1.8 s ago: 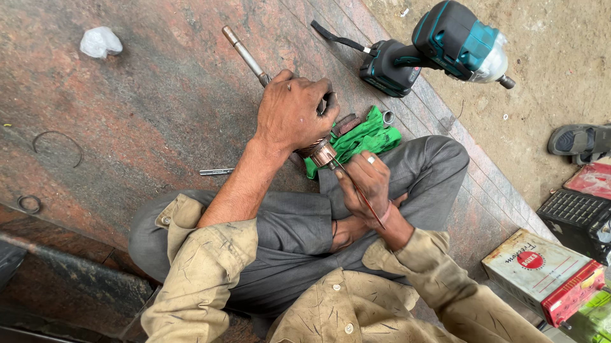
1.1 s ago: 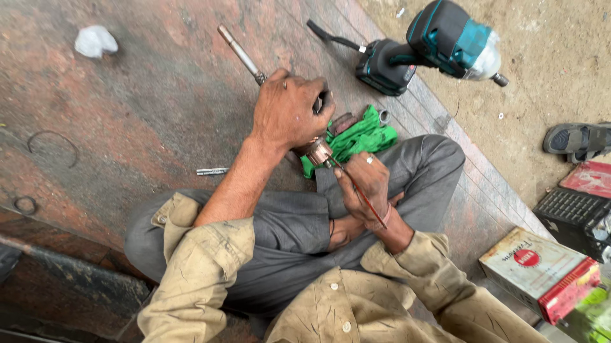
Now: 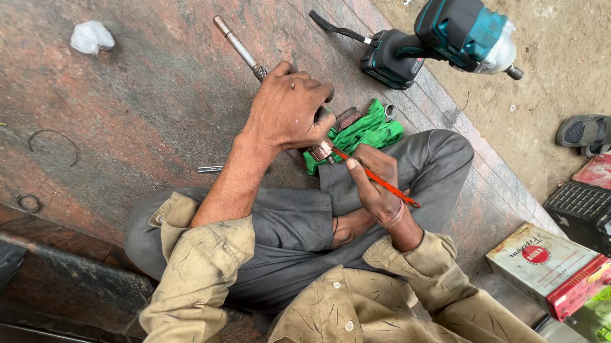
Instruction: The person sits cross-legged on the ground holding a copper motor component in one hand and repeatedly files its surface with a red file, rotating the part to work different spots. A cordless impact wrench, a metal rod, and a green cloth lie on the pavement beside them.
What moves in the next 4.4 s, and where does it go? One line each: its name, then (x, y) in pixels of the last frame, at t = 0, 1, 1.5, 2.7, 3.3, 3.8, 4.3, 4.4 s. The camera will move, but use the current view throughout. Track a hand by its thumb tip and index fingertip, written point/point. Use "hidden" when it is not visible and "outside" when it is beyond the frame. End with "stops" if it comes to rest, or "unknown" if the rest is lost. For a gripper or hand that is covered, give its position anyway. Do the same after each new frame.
thin red file blade: (374, 176) (373, 189) (374, 183) (364, 190) (382, 182) (381, 183) (379, 179) (375, 182)

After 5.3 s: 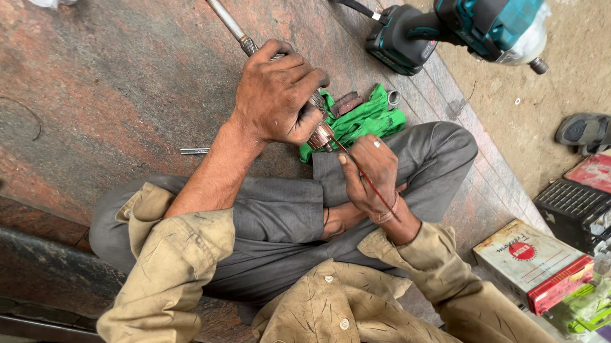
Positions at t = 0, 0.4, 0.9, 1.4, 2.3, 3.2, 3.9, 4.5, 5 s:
thin red file blade: (366, 178) (383, 182) (379, 190) (380, 194) (371, 189) (365, 185) (363, 186) (359, 185) (357, 185)
left hand: (314, 112)/(318, 83) (325, 98)/(321, 85) (340, 103)/(332, 79) (344, 102)/(332, 81) (340, 98)/(329, 84) (327, 97)/(326, 79) stops
right hand: (343, 157)/(353, 161) (354, 160)/(364, 172) (348, 170)/(361, 178) (350, 171)/(363, 178) (348, 169)/(360, 173) (342, 166)/(354, 168) stops

